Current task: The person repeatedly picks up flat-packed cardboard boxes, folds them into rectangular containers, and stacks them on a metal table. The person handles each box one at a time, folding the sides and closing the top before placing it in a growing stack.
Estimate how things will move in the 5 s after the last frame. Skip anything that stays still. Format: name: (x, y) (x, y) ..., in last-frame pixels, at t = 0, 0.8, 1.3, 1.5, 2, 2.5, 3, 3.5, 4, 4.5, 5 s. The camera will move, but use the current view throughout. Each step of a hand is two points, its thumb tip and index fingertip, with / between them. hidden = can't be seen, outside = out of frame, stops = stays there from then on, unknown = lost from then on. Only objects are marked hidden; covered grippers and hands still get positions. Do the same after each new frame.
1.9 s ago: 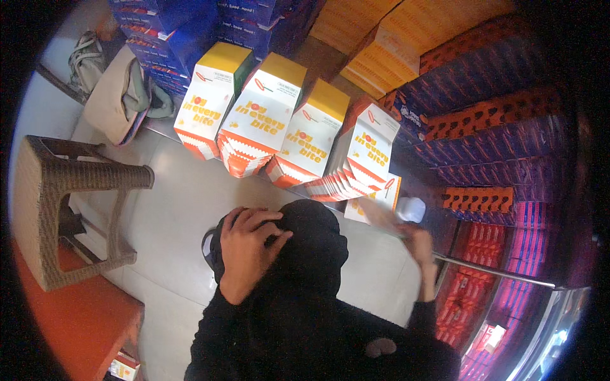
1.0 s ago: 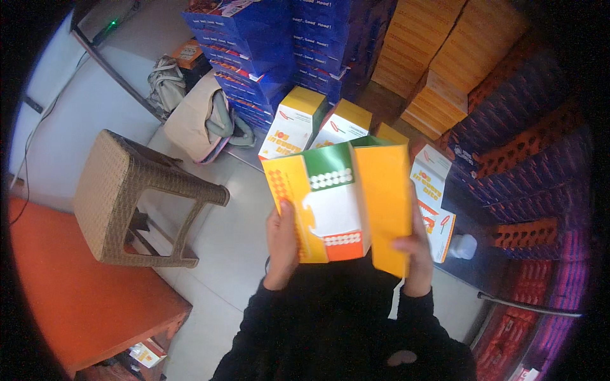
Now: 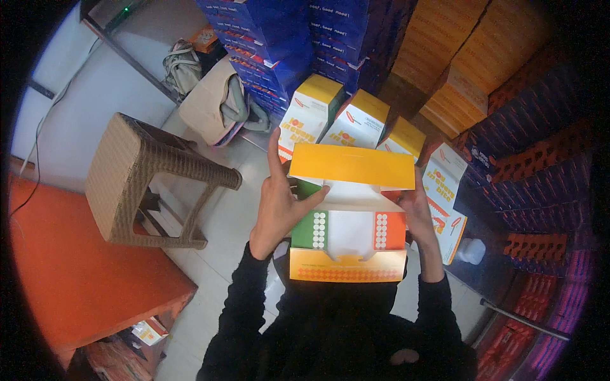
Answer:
yellow and white printed cardboard box: (351, 211) (350, 226) (349, 226) (350, 226) (351, 232) (347, 239) (353, 255) (360, 259) (359, 249) (351, 249) (348, 200)
left hand: (322, 184)/(276, 129) (295, 196)/(308, 180) (294, 195)/(306, 175) (320, 216)/(282, 165) (322, 254)/(275, 197) (302, 254)/(291, 235) (310, 244)/(301, 224) (303, 233)/(312, 222) (318, 240)/(322, 218) (314, 237)/(323, 218) (304, 224)/(320, 150)
right hand: (385, 187)/(391, 158) (402, 207)/(401, 179) (406, 211)/(403, 186) (400, 213)/(408, 177) (375, 252)/(422, 207) (387, 246)/(397, 218) (374, 250)/(380, 227) (403, 232)/(398, 222) (401, 219)/(400, 215) (403, 221)/(411, 197) (342, 244)/(377, 176)

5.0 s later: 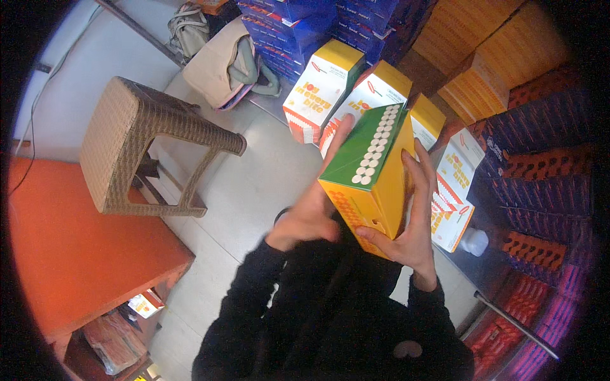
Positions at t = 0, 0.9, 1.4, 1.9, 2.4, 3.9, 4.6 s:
yellow and white printed cardboard box: (372, 176) (386, 166) (404, 181) (393, 186) (417, 189) (423, 137) (488, 70)
left hand: (329, 201)/(341, 118) (328, 175)/(361, 112) (365, 143)/(375, 146) (330, 132)/(356, 157) (357, 158)/(365, 179) (367, 165)/(343, 113) (410, 207)/(392, 162)
right hand: (358, 223)/(405, 153) (340, 244)/(400, 150) (400, 235)/(418, 168) (361, 258)/(385, 190) (384, 258)/(411, 189) (438, 202)/(456, 146) (498, 89)/(497, 72)

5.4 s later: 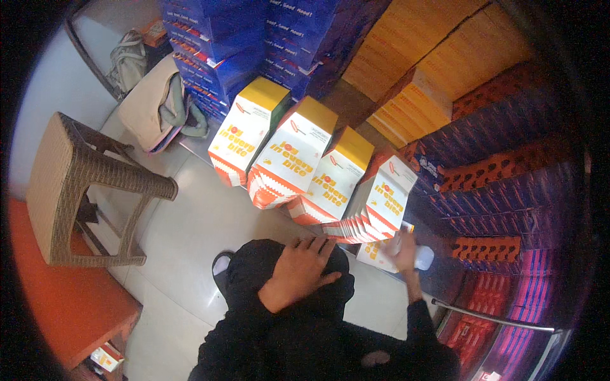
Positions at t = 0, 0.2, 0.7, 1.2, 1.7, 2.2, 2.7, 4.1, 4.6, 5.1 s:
yellow and white printed cardboard box: (383, 251) (384, 251) (479, 244) (319, 232) (350, 246) (320, 256) (292, 243) (293, 260) (289, 259) (289, 268)
left hand: (338, 275)/(333, 240) (338, 273)/(335, 247) (348, 265)/(345, 235) (293, 231)/(280, 207) (278, 231)/(287, 208) (283, 239)/(242, 157) (264, 202)/(234, 144) (231, 218)/(245, 196) (277, 277)/(211, 225) (237, 285)/(211, 244)
right hand: (387, 247)/(396, 230) (376, 268)/(379, 250) (481, 254)/(495, 244) (314, 228)/(378, 182) (390, 238)/(367, 206) (361, 236)/(332, 206) (321, 221)/(363, 172) (355, 225)/(352, 199) (315, 261)/(372, 213) (351, 274)/(358, 238)

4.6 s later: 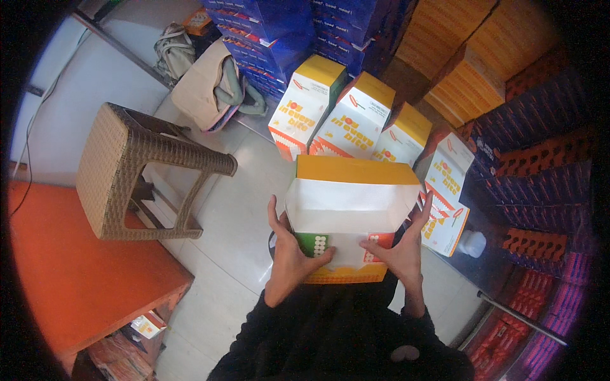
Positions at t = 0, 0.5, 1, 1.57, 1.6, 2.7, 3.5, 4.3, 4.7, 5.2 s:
yellow and white printed cardboard box: (350, 222) (349, 231) (363, 252) (364, 252) (363, 250) (365, 228) (364, 241) (344, 203) (356, 194) (385, 186)
left hand: (334, 249)/(272, 195) (293, 255)/(271, 214) (303, 244)/(294, 223) (298, 236)/(299, 220) (297, 236)/(297, 220) (324, 232)/(318, 191) (327, 237)/(321, 208) (326, 262)/(310, 144) (329, 249)/(329, 138) (361, 187)/(339, 132)
right hand: (372, 235)/(430, 189) (406, 251)/(415, 215) (387, 260)/(403, 236) (406, 233)/(409, 210) (405, 235)/(410, 210) (411, 197)/(410, 187) (415, 200)/(414, 192) (345, 267)/(393, 168) (334, 289)/(392, 169) (345, 255)/(379, 183)

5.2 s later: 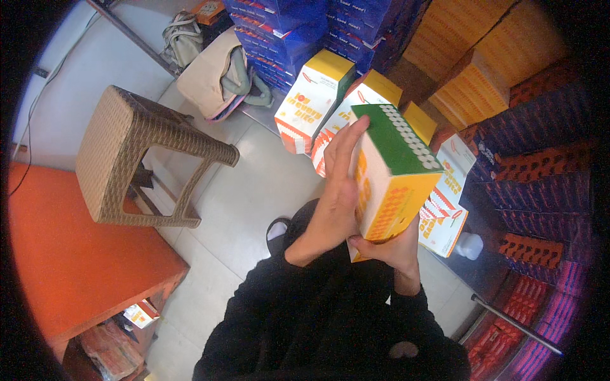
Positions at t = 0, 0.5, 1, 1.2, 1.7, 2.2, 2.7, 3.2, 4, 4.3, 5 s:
yellow and white printed cardboard box: (393, 178) (384, 193) (378, 201) (395, 198) (386, 193) (466, 89) (488, 71) (500, 74) stops
yellow and white printed cardboard box: (441, 231) (441, 231) (441, 231) (441, 231) (441, 231) (441, 231) (441, 231) (441, 231) (467, 234) (485, 232) (403, 186)
left hand: (370, 177)/(349, 124) (338, 159)/(351, 173) (323, 148)/(338, 169) (335, 156)/(344, 169) (347, 152)/(349, 169) (324, 160)/(341, 157) (363, 224)/(355, 196) (361, 222)/(357, 207) (353, 226)/(351, 232) (381, 235)/(380, 178) (319, 189)/(337, 177)
right hand: (349, 245)/(384, 177) (361, 259)/(382, 195) (345, 277)/(371, 209) (359, 266)/(389, 201) (382, 244)/(375, 241) (479, 134)/(482, 101) (498, 88)/(497, 70) (501, 132)/(513, 117) (475, 263)/(483, 251) (492, 236)/(506, 218) (469, 218)/(440, 170)

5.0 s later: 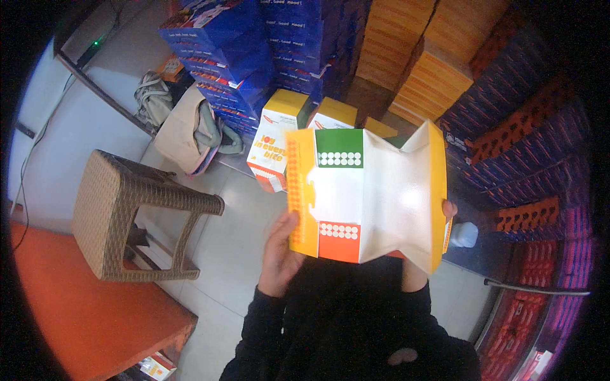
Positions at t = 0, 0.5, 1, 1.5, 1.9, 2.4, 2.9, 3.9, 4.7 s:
yellow and white printed cardboard box: (367, 197) (352, 231) (341, 224) (343, 242) (343, 246) (341, 249) (344, 250) (330, 216) (343, 232)
left hand: (294, 219)/(309, 204) (309, 223)/(268, 161) (312, 205)/(278, 158) (277, 224)/(282, 195) (276, 232)/(291, 212) (292, 227)/(285, 188) (275, 240)/(302, 210) (322, 252)/(259, 217) (296, 248)/(285, 223)
right hand: (443, 208)/(404, 173) (386, 208)/(381, 199) (367, 207)/(385, 166) (404, 214)/(391, 185) (408, 221)/(394, 208) (402, 222)/(399, 190) (404, 221)/(402, 188) (359, 236)/(410, 191) (385, 221)/(396, 193)

